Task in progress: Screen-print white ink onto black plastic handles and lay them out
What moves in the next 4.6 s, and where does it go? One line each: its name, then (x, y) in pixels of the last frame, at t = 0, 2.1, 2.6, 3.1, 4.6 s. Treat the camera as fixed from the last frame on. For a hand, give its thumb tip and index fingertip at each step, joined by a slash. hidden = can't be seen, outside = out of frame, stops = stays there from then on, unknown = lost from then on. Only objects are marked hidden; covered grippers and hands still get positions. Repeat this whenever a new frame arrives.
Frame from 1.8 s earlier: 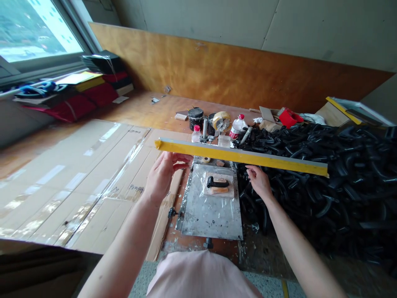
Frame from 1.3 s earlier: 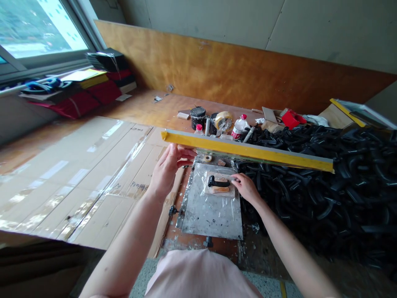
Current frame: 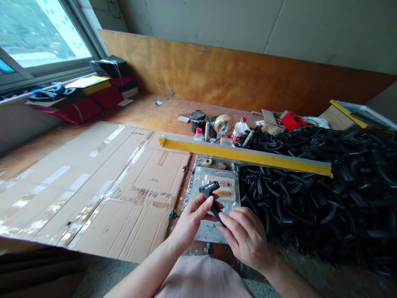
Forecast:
black plastic handle: (212, 199) (161, 210) (140, 286) (107, 268) (123, 218)
white tissue: hidden hidden (162, 211) (176, 212) (178, 200)
left hand: (212, 200)/(217, 202) (177, 203)/(181, 201) (177, 224)/(175, 233) (161, 214)/(161, 223) (150, 209)/(155, 202)

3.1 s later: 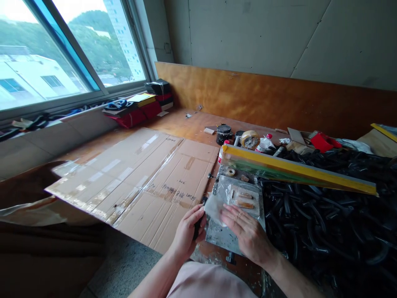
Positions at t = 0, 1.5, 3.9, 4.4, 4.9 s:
black plastic handle: (198, 225) (196, 203) hidden hidden hidden
white tissue: (215, 209) (215, 199) hidden hidden hidden
clear plastic bottle with red cap and label: (265, 144) (265, 144) hidden (265, 142) (329, 126)
left hand: (205, 207)/(202, 216) (194, 201)/(195, 197) unknown
right hand: (236, 223)/(220, 217) (216, 186)/(219, 193) unknown

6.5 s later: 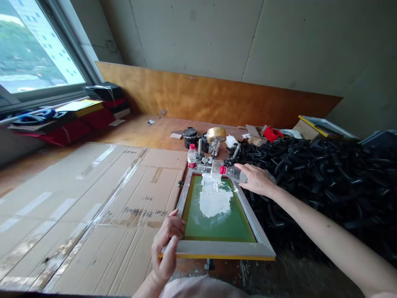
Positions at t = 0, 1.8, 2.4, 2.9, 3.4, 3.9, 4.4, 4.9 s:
screen-printing frame with green mesh and yellow edge: (216, 212) hidden hidden (215, 197) (213, 214) stops
clear plastic bottle with red cap and label: (237, 174) (264, 136) (228, 144) stops
small ink-covered squeegee: (216, 170) (216, 170) (216, 170) (216, 170) (215, 175) (210, 180) (209, 177) (216, 180)
right hand: (242, 182)/(235, 166) (257, 140)/(267, 128) (225, 145)/(229, 141) (246, 133)/(246, 130) (217, 178)/(219, 175) (212, 182)/(214, 179) (213, 181)/(215, 179) (218, 180)/(220, 179)

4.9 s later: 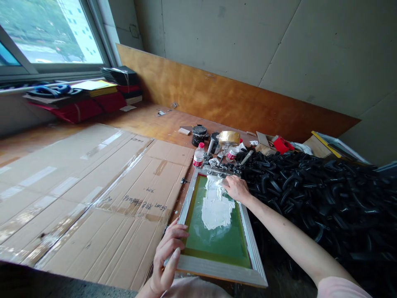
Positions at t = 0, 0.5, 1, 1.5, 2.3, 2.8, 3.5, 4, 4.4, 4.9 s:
screen-printing frame with green mesh and yellow edge: (217, 220) (217, 220) (219, 219) (221, 219) hidden hidden (263, 190) (266, 207) (219, 221) (214, 218)
black plastic handle: hidden hidden hidden hidden hidden (296, 211) (213, 200) (213, 199) hidden hidden
small ink-covered squeegee: (222, 184) (214, 181) (215, 179) (221, 176) hidden hidden hidden (253, 190) (253, 190) (221, 193)
right hand: (224, 184)/(226, 184) (217, 185)/(219, 183) (218, 185)/(220, 183) (218, 179)/(219, 172) (292, 202)/(295, 204) (296, 212)/(294, 209) (215, 205)/(210, 202) (216, 206)/(212, 199) (235, 181)/(237, 168) (218, 191)/(216, 191)

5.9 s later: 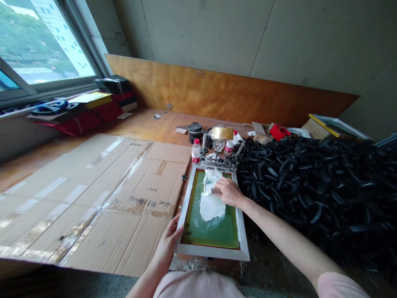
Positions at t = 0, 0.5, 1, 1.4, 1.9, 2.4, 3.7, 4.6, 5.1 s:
screen-printing frame with green mesh and yellow edge: (213, 208) (222, 189) (230, 160) (230, 160) (230, 160) (230, 160) (214, 209) stops
black plastic handle: hidden hidden (215, 192) (197, 203) (192, 203) (150, 205) stops
small ink-covered squeegee: (211, 190) (218, 165) (218, 165) (218, 165) (218, 165) (218, 165) (218, 165) (207, 191) (206, 183)
left hand: (184, 223)/(183, 213) (169, 181)/(182, 180) (179, 168)/(183, 165) (205, 206)/(211, 212) (198, 209)/(197, 216) (153, 208)/(149, 215) (183, 210)/(185, 203) stops
right hand: (216, 193)/(215, 191) (248, 158)/(248, 156) (222, 195)/(221, 191) (205, 215)/(203, 215) (275, 192)/(279, 189) (246, 198)/(244, 193) (244, 171)/(242, 164) (218, 194)/(217, 196) (213, 187)/(211, 183)

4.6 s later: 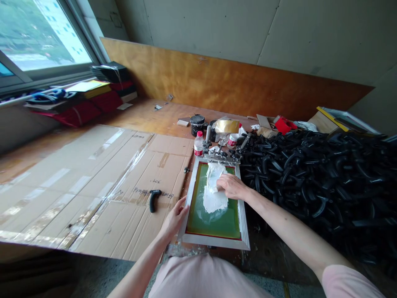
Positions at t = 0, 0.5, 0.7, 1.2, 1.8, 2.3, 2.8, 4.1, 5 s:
screen-printing frame with green mesh and yellow edge: (215, 200) (216, 201) (219, 200) (239, 154) (240, 154) (240, 154) (240, 154) (240, 154) (240, 158)
black plastic handle: hidden hidden hidden (218, 186) (189, 197) (190, 199) (188, 197) (151, 199) hidden
black plastic handle: hidden hidden hidden hidden hidden hidden (245, 196) (213, 187) (222, 190)
small ink-covered squeegee: (214, 185) (213, 177) (219, 160) hidden hidden hidden hidden hidden hidden
left hand: (188, 205)/(188, 198) (189, 204)/(188, 197) (187, 199)/(188, 191) (183, 146)/(193, 151) (197, 200)/(197, 209) (195, 203)/(195, 212) (193, 199)/(192, 208) (173, 196)/(172, 197) (178, 147)/(194, 153)
right hand: (222, 187)/(221, 190) (217, 180)/(214, 177) (220, 161)/(219, 147) (227, 182)/(229, 179) (226, 201)/(223, 199) (248, 202)/(249, 204) (249, 200)/(249, 199) (212, 188)/(211, 178) (257, 171)/(254, 167)

